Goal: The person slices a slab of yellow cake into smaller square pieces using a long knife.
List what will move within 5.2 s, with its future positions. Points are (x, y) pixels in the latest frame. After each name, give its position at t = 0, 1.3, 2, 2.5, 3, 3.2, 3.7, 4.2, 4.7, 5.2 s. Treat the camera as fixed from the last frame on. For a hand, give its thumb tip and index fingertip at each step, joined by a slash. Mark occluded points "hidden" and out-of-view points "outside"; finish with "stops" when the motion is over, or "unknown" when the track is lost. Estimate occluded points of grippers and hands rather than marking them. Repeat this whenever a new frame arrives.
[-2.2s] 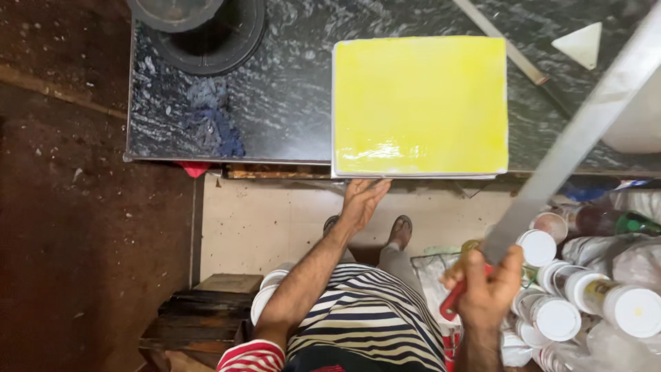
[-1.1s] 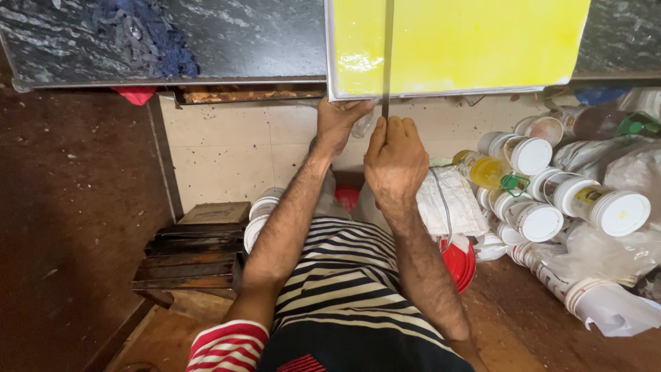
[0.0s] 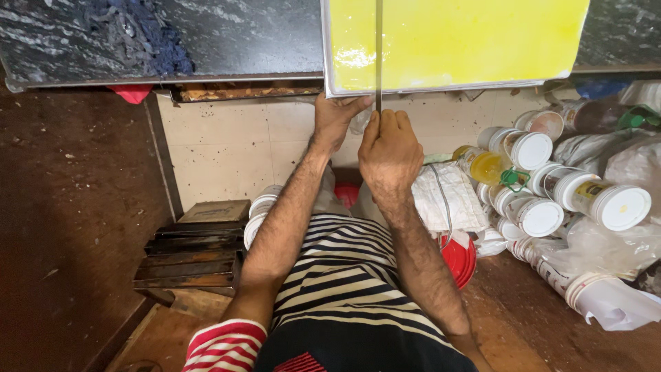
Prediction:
long knife with red handle: (378, 54) (425, 54) (456, 50) (458, 50) (501, 52) (497, 49) (529, 47) (534, 44) (530, 34) (375, 61)
left hand: (370, 100)/(366, 84) (369, 102)/(361, 81) (360, 104)/(354, 82) (359, 106)/(353, 83) (358, 106)/(350, 85) (356, 106)/(348, 84) (355, 108)/(347, 88) (353, 107)/(347, 88) (350, 105)/(339, 81) (354, 102)/(348, 81)
right hand: (375, 112)/(380, 128) (417, 109)/(420, 125) (444, 109)/(447, 127) (448, 109)/(451, 124) (486, 109)/(490, 126) (484, 106)/(488, 122) (512, 104)/(514, 120) (519, 102)/(520, 116) (505, 99)/(506, 119) (369, 118)/(372, 130)

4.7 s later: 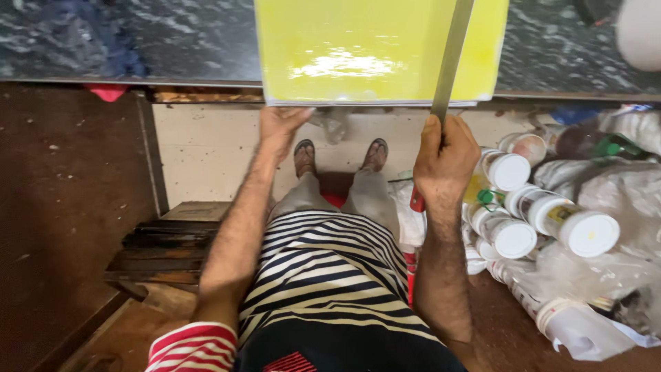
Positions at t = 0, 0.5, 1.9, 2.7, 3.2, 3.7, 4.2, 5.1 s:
long knife with red handle: (452, 57) (310, 73) (307, 79) (312, 87) (310, 97) (311, 103) (309, 115) (311, 124)
left hand: (309, 113)/(300, 90) (309, 111)/(304, 90) (308, 112)/(305, 94) (311, 114)/(309, 96) (313, 116)/(309, 101) stops
right hand: (432, 117)/(434, 135) (305, 126)/(309, 138) (302, 125)/(309, 136) (307, 134)/(316, 145) (305, 141)/(312, 152) (307, 149)/(315, 158) (302, 162)/(312, 167) (304, 157)/(312, 162)

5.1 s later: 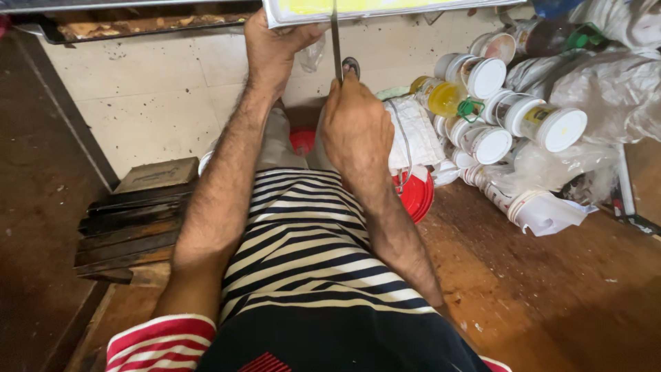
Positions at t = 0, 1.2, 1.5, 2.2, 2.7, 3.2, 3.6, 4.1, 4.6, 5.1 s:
long knife with red handle: (336, 39) (331, 33) (332, 56) (423, 160) outside outside outside outside outside outside
left hand: (320, 27)/(311, 10) (311, 20)/outside (313, 21)/outside (304, 13)/outside (311, 11)/outside (312, 9)/outside (312, 8)/outside stops
right hand: (333, 85)/(340, 91) (330, 71)/(335, 78) (333, 126)/(340, 132) (417, 278)/(419, 267) (380, 132)/(390, 81) (342, 41)/(359, 45) (334, 29)/(351, 38) (336, 26)/(352, 38) (336, 22)/(354, 31) (336, 27)/(353, 29)

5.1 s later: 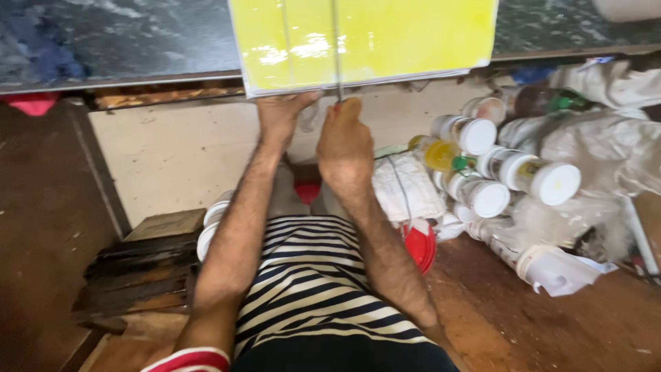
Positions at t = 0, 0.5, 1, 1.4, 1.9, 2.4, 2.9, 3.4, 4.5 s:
long knife with red handle: (337, 52) (338, 68) (340, 86) (341, 104) (343, 113) (342, 115) (336, 104) (339, 140) (370, 45)
left hand: (316, 94)/(307, 74) (314, 93)/(304, 72) (315, 94)/(306, 75) (318, 94)/(309, 81) (319, 94)/(311, 89) (321, 94)/(315, 88) (321, 98)/(313, 88) (318, 95)/(312, 88) (312, 99)/(305, 77)
right hand: (330, 109)/(343, 110) (332, 139)/(346, 137) (337, 144)/(351, 143) (333, 136)/(347, 133) (335, 146)/(349, 141) (336, 149)/(350, 143) (328, 126)/(342, 122) (340, 209)/(350, 211) (354, 129)/(364, 132)

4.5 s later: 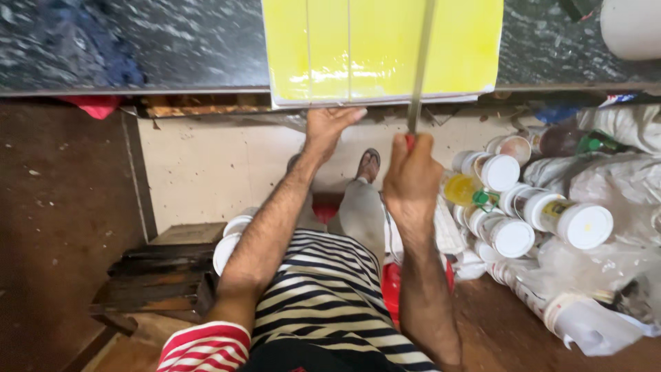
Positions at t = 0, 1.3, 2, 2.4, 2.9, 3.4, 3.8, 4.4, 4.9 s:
long knife with red handle: (421, 64) (397, 72) (397, 72) (396, 73) (397, 74) (397, 79) (396, 99) (394, 103) (388, 112)
right hand: (398, 138)/(407, 143) (384, 115)/(395, 124) (382, 117)/(393, 122) (382, 118)/(393, 124) (383, 118)/(395, 123) (383, 133)/(399, 136) (388, 168)/(402, 170) (386, 157)/(397, 161) (378, 155)/(392, 156)

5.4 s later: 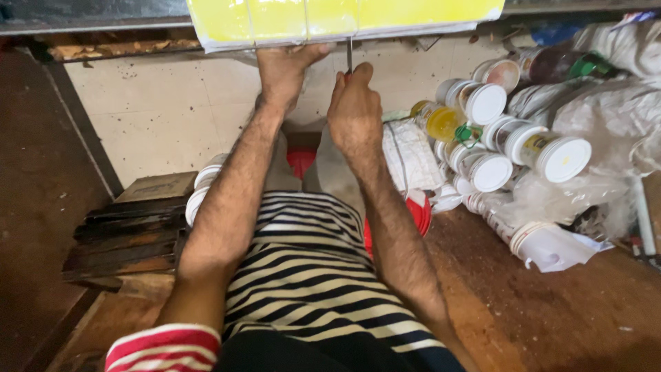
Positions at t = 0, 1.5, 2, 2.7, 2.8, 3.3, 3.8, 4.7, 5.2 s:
long knife with red handle: (349, 48) outside outside outside outside outside stops
left hand: (326, 45)/(318, 26) (355, 54)/(350, 28) (361, 40)/(356, 22) (361, 38)/(356, 18) stops
right hand: (338, 76)/(354, 77) (411, 77)/(423, 87) (390, 48)/(405, 60) stops

